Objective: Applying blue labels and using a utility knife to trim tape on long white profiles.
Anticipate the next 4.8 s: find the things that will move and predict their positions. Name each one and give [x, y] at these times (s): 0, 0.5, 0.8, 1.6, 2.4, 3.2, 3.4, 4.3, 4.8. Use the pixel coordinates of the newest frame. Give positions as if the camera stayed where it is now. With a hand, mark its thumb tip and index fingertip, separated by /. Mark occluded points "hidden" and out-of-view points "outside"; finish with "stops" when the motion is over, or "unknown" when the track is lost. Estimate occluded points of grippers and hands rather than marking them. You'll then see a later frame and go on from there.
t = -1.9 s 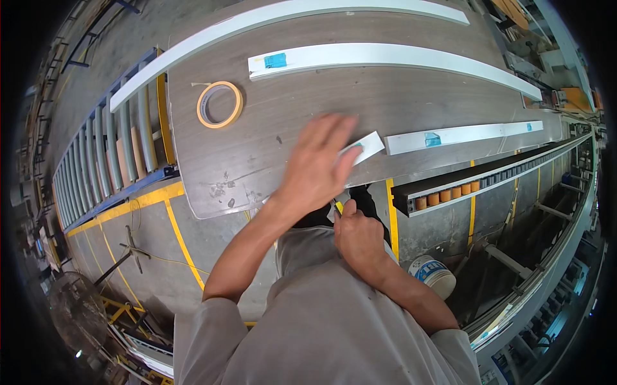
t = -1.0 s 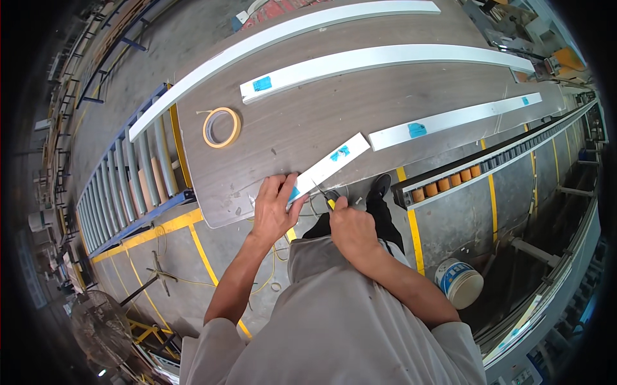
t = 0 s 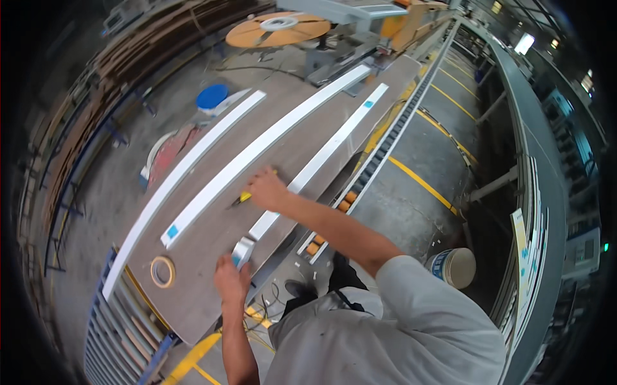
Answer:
short white piece with square blue label: [240, 254] [240, 265] [267, 231] [341, 346] outside outside outside outside hidden
short white piece with torn blue label: [247, 248] [255, 267] [283, 228] [336, 339] outside outside outside outside hidden
medium white strip with blue label near end: [299, 183] [299, 183] [299, 183] [274, 184] outside outside outside outside hidden
medium white strip with blue label: [364, 109] [371, 106] [365, 104] [306, 149] [298, 374] outside outside hidden hidden
left hand: [245, 266]/[231, 257] [255, 263]/[251, 260] [275, 221]/[279, 220] [337, 343]/[314, 337] outside outside outside outside unknown
right hand: [256, 197]/[250, 189] [360, 136]/[349, 113] [358, 118]/[349, 106] [299, 166]/[286, 158] [298, 377]/[292, 369] outside outside unknown

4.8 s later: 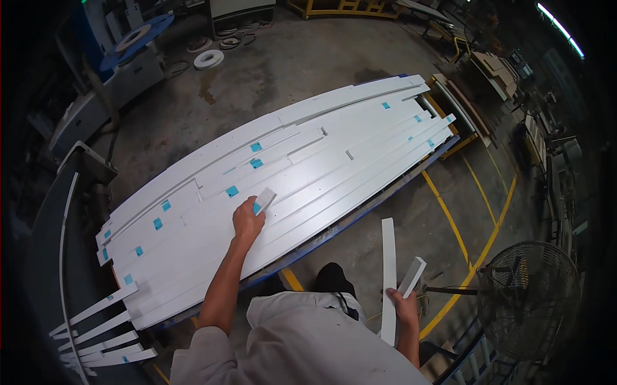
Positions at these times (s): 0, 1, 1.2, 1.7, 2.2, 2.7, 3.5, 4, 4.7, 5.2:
short white piece with square blue label: [260, 204] [293, 159] [268, 213] [294, 287] [310, 217] [318, 200] [319, 213] [322, 209] stops
short white piece with torn blue label: [268, 197] [308, 151] stops
medium white strip with blue label near end: [389, 284] [414, 157] [396, 143] [363, 133] [381, 126] [372, 136] [353, 136] [355, 136] [352, 131] [353, 136]
medium white strip with blue label: [408, 285] [433, 160] [408, 140] [367, 125] [391, 118] [379, 131] [371, 135] stops
left hand: [261, 213]/[255, 199] [292, 173]/[288, 160] [277, 215]/[261, 213] [305, 281]/[289, 290] [320, 219]/[301, 218] [328, 203]/[309, 198] [326, 216]/[310, 211] [329, 213]/[312, 208] stops
right hand: [390, 290]/[389, 289] [428, 172]/[424, 171] [412, 153]/[406, 149] [366, 136]/[356, 134] [370, 135]/[361, 130] [350, 151]/[350, 146] [357, 138]/[351, 135] [356, 144]/[349, 134] [346, 138]/[343, 133] [343, 143]/[337, 138]

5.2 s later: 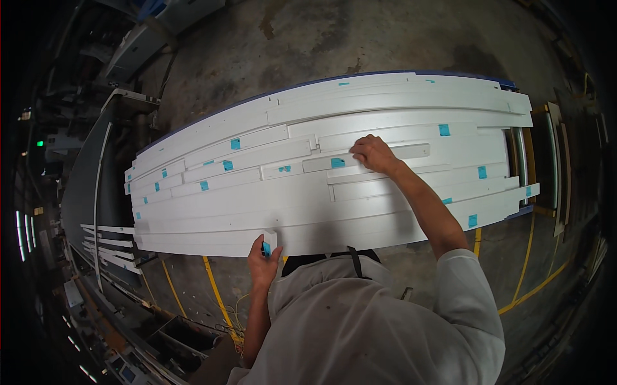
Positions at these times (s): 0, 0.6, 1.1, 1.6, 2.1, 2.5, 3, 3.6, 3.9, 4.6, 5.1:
short white piece with square blue label: [269, 244] [273, 238] [273, 236] [295, 217] [341, 179] [334, 145] [331, 148] stops
left hand: [279, 248]/[263, 236] [283, 244]/[270, 230] [282, 242]/[270, 228] [303, 226]/[293, 205] [324, 208]/[310, 176] [274, 254]/[256, 244] [274, 274]/[263, 270] [270, 268]/[265, 267] [266, 277]/[261, 275] [325, 312]/[326, 312] [307, 326]/[316, 325]
right hand: [355, 158]/[350, 148] [384, 179]/[381, 175] [407, 173]/[407, 163] [409, 169]/[409, 161] [353, 174]/[353, 168] [345, 141]/[349, 135] [347, 153]/[355, 149] [412, 235]/[418, 230] [374, 169]/[373, 166] [314, 253]/[317, 253] [237, 268]/[244, 267]

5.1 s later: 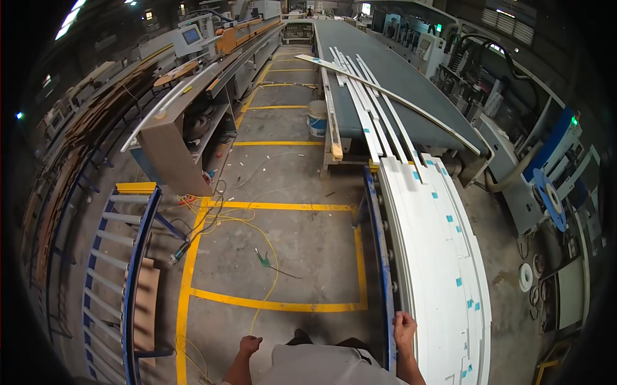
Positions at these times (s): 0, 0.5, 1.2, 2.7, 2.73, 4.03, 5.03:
long white profile with blue label: hidden hidden [198, 67] [187, 75] [185, 77] [156, 109] [139, 113]
long plain white profile: [157, 108] [157, 108] [157, 108] [157, 108] [157, 108] [158, 113] [141, 113]
left hand: [262, 338]/[259, 345] [259, 315]/[258, 318] [248, 217]/[247, 221] [184, 92]/[177, 95] [183, 95]/[176, 98] [249, 118]/[250, 121] [263, 163]/[272, 168]
right hand: [399, 313]/[395, 317] [363, 221]/[360, 224] [304, 117]/[303, 118] [258, 83]/[259, 85] [255, 81]/[256, 83] [162, 108]/[156, 107] [146, 106]/[141, 101]

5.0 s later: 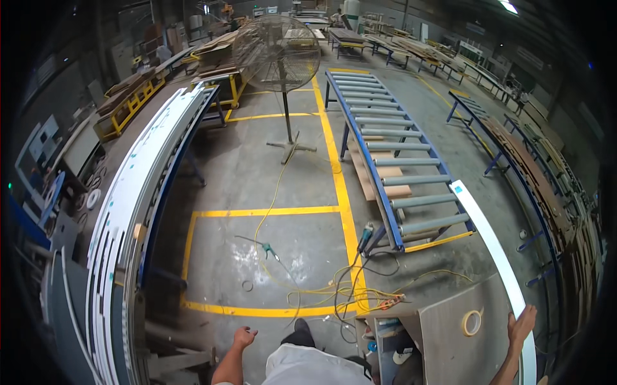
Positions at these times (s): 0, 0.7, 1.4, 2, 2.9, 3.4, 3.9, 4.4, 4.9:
long white profile with blue label: [518, 303] [459, 196] [406, 187] [407, 167] [408, 177] stops
long plain white profile: [515, 306] [458, 201] [404, 192] [407, 173] [412, 176] stops
left hand: [257, 331]/[248, 329] [245, 284]/[240, 290] [256, 222]/[245, 226] [287, 165]/[281, 168] [287, 157]/[288, 177] [303, 179]/[298, 179] [305, 203]/[306, 200] [340, 253]/[342, 251] [343, 355]/[350, 356]
right hand: [515, 316]/[527, 308] [458, 202]/[466, 194] [407, 205]/[415, 203] [360, 236]/[369, 237] [329, 253]/[329, 260] [258, 256]/[249, 260] [255, 255]/[257, 258] [244, 296]/[244, 292] [238, 341]/[237, 336]

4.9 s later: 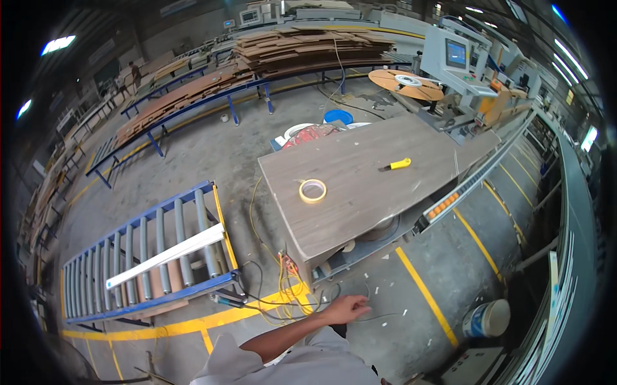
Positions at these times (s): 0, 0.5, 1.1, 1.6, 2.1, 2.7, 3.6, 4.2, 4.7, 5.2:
left hand: [368, 310]/[366, 301] [449, 261]/[445, 251] [469, 228]/[459, 220] [448, 199]/[438, 191] [431, 192]/[419, 185] [435, 195]/[424, 190] [442, 189]/[432, 183] [437, 199]/[428, 193] [424, 195]/[423, 199] [345, 211]/[334, 205]
right hand: [391, 378]/[386, 381] [422, 364]/[413, 366] [454, 331]/[449, 330] [463, 299]/[461, 295] [461, 266]/[460, 264] [467, 245]/[466, 251] [459, 262]/[460, 266] [461, 258]/[461, 265] [468, 258]/[468, 264] [472, 261]/[472, 267]

